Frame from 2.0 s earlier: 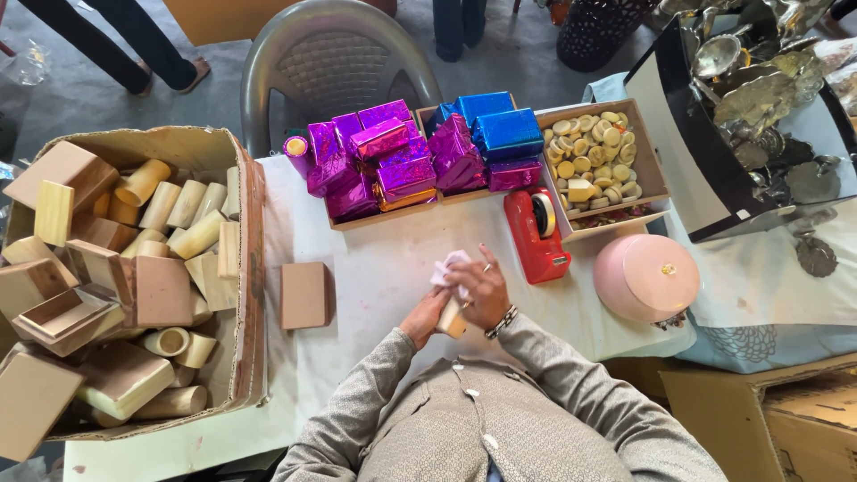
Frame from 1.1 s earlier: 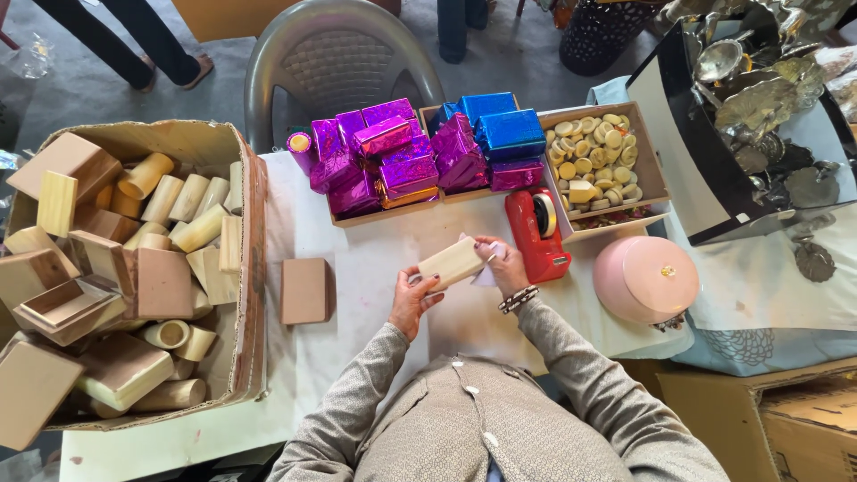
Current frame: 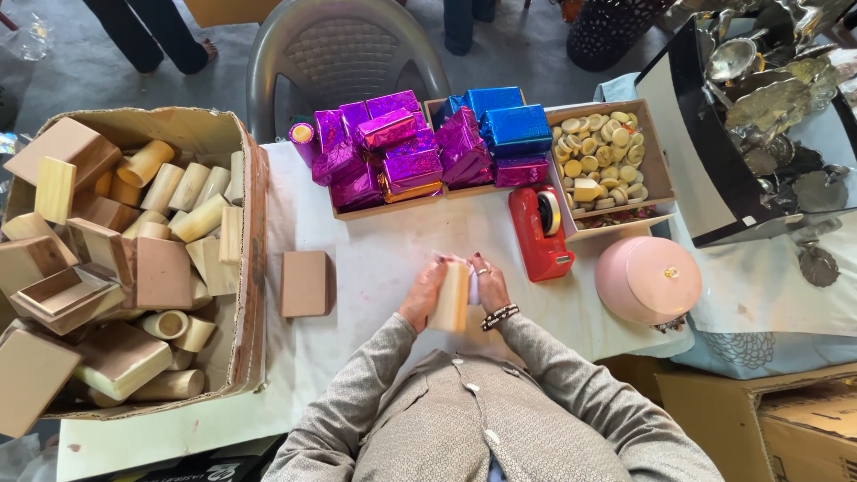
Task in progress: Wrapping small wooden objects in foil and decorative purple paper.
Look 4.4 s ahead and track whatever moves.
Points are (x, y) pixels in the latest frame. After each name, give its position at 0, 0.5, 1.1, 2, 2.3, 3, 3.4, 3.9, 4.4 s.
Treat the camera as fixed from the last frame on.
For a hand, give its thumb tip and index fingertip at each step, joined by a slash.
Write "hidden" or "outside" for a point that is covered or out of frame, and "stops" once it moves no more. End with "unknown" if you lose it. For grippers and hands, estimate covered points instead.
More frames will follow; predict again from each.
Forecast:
small wooden box with swivel lid: (451, 296) (445, 262) (443, 269) (448, 269) (439, 268) (444, 274) (441, 283) (441, 275) (434, 260)
pale lilac cloth: (474, 284) (481, 275) (420, 283) (434, 267) (457, 262) (437, 250) (446, 262) (459, 277) (437, 279)
left hand: (444, 261)/(456, 264) (413, 259)/(416, 253) (422, 259)/(444, 253) (432, 268)/(449, 262) (419, 251)/(435, 241) (431, 263)/(451, 265) (432, 266)/(442, 254) (438, 262)/(442, 245) (426, 252)/(429, 234)
right hand: (477, 255)/(462, 264) (479, 254)/(472, 255) (428, 321)/(415, 295) (431, 308)/(422, 276) (454, 303)/(442, 270) (437, 284)/(438, 245) (449, 293)/(442, 276) (462, 270)/(459, 263) (436, 298)/(434, 286)

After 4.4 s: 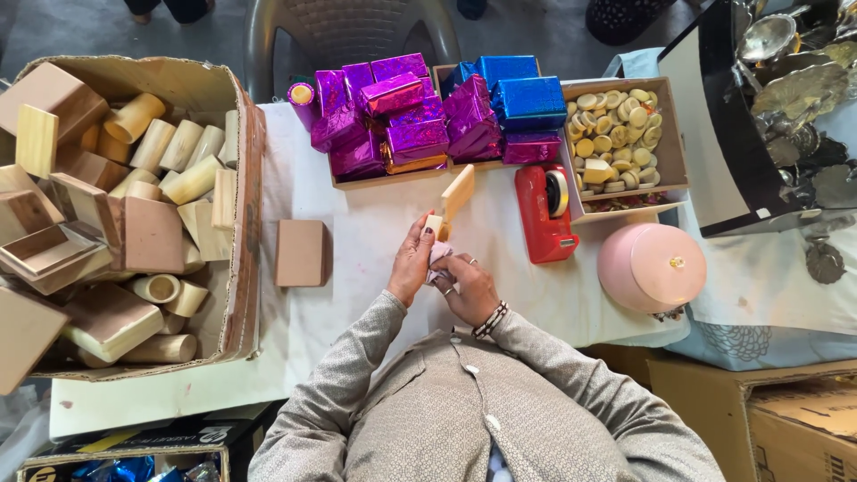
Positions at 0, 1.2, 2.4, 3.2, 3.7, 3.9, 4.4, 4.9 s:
small wooden box with swivel lid: (437, 238) (439, 247) (437, 246) (439, 238) (428, 247) (427, 249) (434, 272) (418, 260)
pale lilac cloth: (439, 260) (455, 252) (453, 250) (440, 272) (457, 264) (474, 260) (468, 223) (468, 223)
left hand: (429, 230)/(432, 210) (435, 232)/(443, 213) (436, 233)/(443, 217) (434, 229)/(441, 211) (416, 227)/(426, 210) (410, 228)/(425, 216) (428, 250)/(442, 245) (403, 239)/(425, 240)
right hand: (438, 279)/(437, 266) (465, 242)/(461, 240) (457, 257)/(450, 244) (444, 277)/(441, 270) (477, 252)/(472, 244) (484, 255)/(485, 241) (486, 253)/(496, 208) (516, 272)/(522, 259)

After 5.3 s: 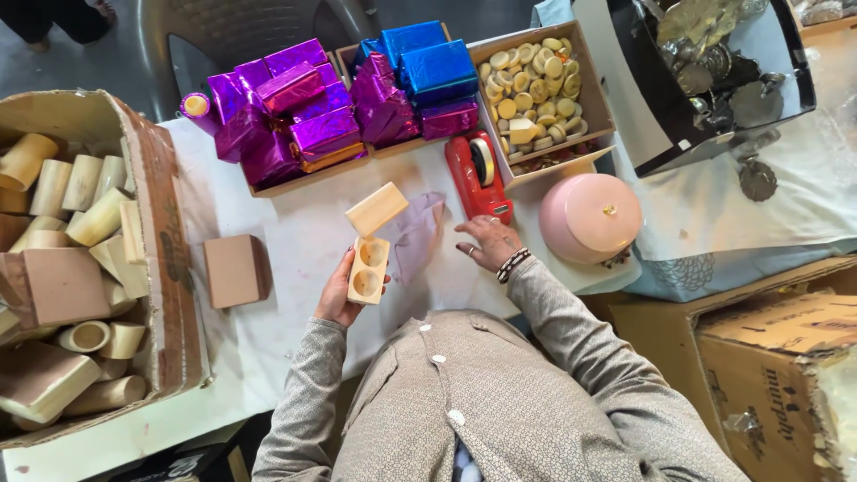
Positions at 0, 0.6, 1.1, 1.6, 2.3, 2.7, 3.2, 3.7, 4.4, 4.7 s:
small wooden box with swivel lid: (368, 269) (392, 259) (394, 254) (393, 250) (393, 257) (377, 262) (383, 262) (399, 257) (401, 263) (392, 264)
small round wooden cap: hidden hidden hidden (437, 175) (393, 271) (379, 275) (384, 273) (401, 270) (402, 279) (394, 279)
small round wooden cap: hidden hidden hidden hidden hidden hidden (467, 109) (395, 240) (403, 248) (390, 249)
left hand: (349, 251)/(374, 249) (371, 244)/(391, 241) (371, 239)/(389, 231) (367, 234)/(385, 225) (370, 241)/(387, 232) (353, 248)/(373, 240) (358, 248)/(375, 239) (374, 242)/(392, 233) (378, 248)/(394, 238) (370, 252)/(379, 238)
right hand: (458, 249)/(458, 229) (532, 106)/(532, 92) (504, 105)/(513, 103) (446, 187)/(446, 173) (421, 239)/(407, 238) (487, 106)/(490, 96) (466, 108)/(469, 100) (404, 245)/(397, 233) (414, 212)/(394, 200) (409, 223)/(404, 210)

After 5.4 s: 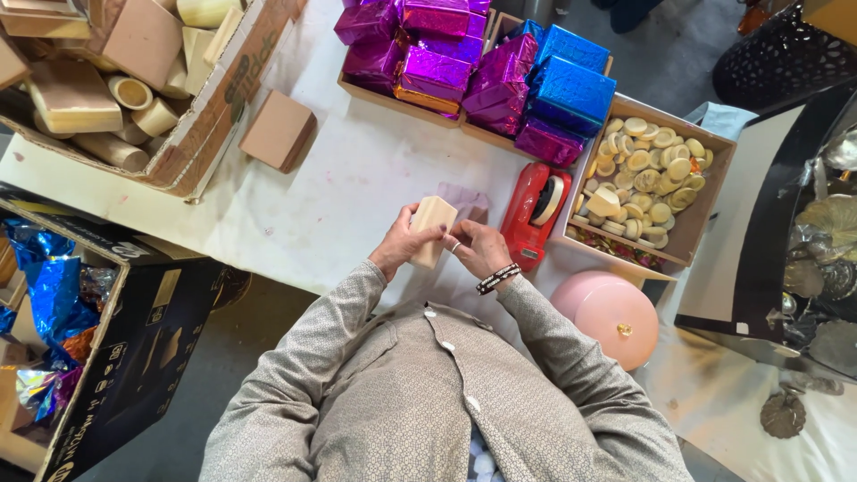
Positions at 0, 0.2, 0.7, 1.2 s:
small wooden box with swivel lid: (431, 230) (417, 222) (392, 205) (392, 206)
left hand: (437, 223)/(426, 205) (428, 237)/(407, 212) (389, 223)/(395, 196) (399, 223)/(378, 180)
right hand: (442, 238)/(454, 238) (443, 239)/(449, 233) (464, 249)/(450, 236) (472, 261)/(459, 246)

